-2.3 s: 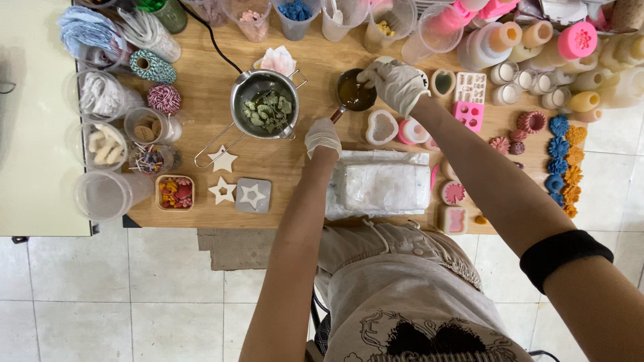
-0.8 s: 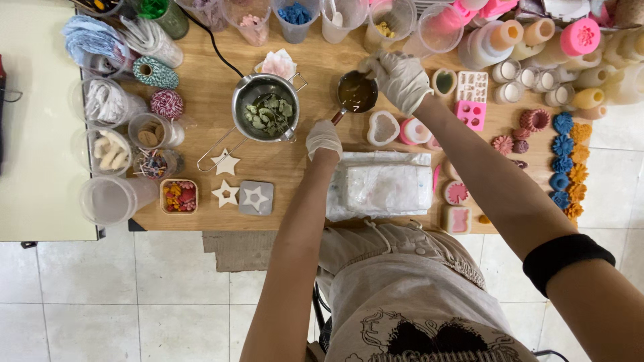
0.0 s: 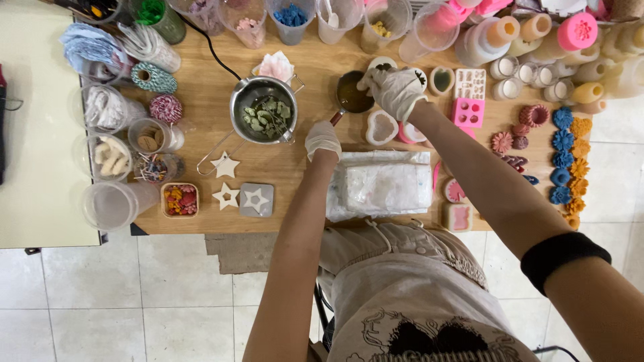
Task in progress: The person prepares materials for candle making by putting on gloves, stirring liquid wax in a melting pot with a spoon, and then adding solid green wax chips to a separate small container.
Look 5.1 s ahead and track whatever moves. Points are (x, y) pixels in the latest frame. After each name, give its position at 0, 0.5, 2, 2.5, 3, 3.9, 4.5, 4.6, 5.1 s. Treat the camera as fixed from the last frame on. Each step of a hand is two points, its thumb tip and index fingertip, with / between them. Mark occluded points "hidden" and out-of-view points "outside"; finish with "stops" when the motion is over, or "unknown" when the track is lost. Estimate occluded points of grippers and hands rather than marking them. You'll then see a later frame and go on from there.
thin wooden stirring spoon: (361, 95) (365, 93) (364, 97) (362, 91) (366, 77) (359, 90) (358, 81) (358, 91) (361, 83)
right hand: (370, 79)/(366, 86) (377, 70)/(371, 74) (371, 79)/(370, 82) (373, 80)/(369, 83) (380, 71)/(375, 73) (368, 75)/(363, 79) (367, 70)/(363, 71) (364, 81)/(363, 82) (372, 73)/(367, 75)

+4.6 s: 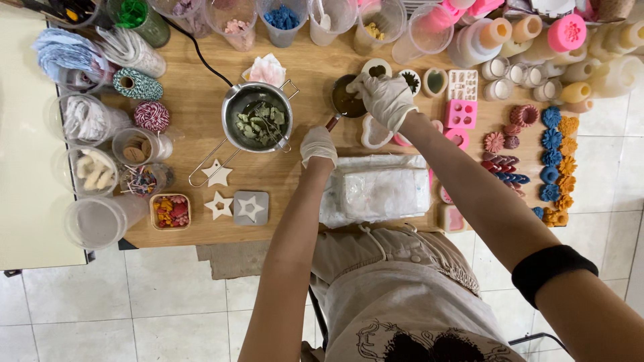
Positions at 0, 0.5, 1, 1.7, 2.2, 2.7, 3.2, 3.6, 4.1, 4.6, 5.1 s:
thin wooden stirring spoon: (352, 98) (355, 89) (367, 86) (362, 84) (359, 82) (361, 76) (364, 75) (365, 75) (366, 77) (366, 88) (370, 77)
right hand: (358, 87)/(357, 87) (367, 79)/(361, 80) (379, 74)/(373, 75) (368, 76)/(364, 76) (366, 73)/(361, 74) (366, 67)/(362, 68) (370, 66)/(369, 67) (369, 68)/(366, 71) (369, 72)/(365, 73) (375, 74)/(368, 79) (387, 68)/(380, 68)

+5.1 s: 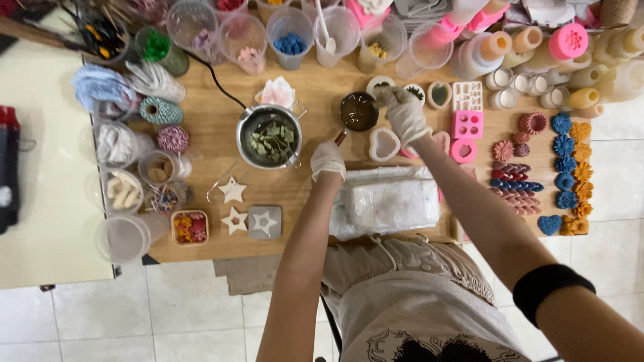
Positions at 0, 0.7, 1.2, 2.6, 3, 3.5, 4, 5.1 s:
small saucepan with wooden handle: (358, 112) (349, 102) (337, 87) (332, 81) stops
thin wooden stirring spoon: (372, 102) (368, 117) (353, 87) stops
steel melting pot with wire handle: (269, 137) (269, 137) (269, 137) (269, 137) (251, 130) (245, 132) (241, 131) (257, 137)
metal spoon: (285, 150) (285, 150) (285, 150) (264, 141) (242, 136) (258, 126) (255, 127) (265, 134)
left hand: (331, 150)/(333, 151) (327, 146)/(327, 147) (326, 129)/(323, 136) (220, 208)/(187, 189) (233, 178)/(218, 159) (241, 191)/(240, 186) (244, 190)/(243, 184) (228, 187)/(221, 163)
right hand: (386, 93)/(380, 94) (379, 125)/(380, 109) (423, 169)/(420, 148) (277, 156)/(257, 148) (229, 143)/(215, 135) (249, 126)/(246, 130) (240, 126)/(241, 130) (279, 141)/(253, 137)

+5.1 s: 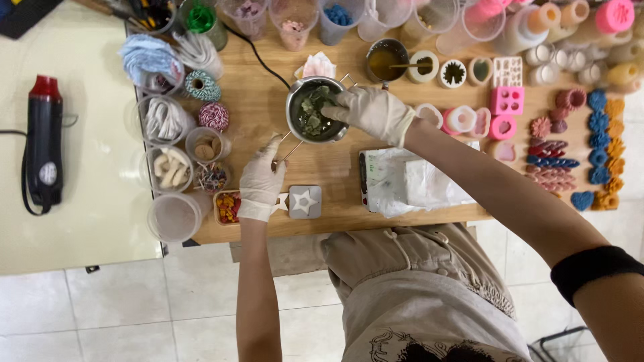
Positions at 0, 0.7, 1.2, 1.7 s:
metal spoon: (324, 107) (320, 104) (326, 95) (332, 94)
left hand: (286, 163)/(279, 137) (294, 173)/(270, 135) (299, 181)/(272, 145) (295, 185)/(269, 152)
right hand: (348, 113)/(323, 108) (345, 115)/(329, 103) (345, 96)/(338, 91) (339, 97)/(332, 92)

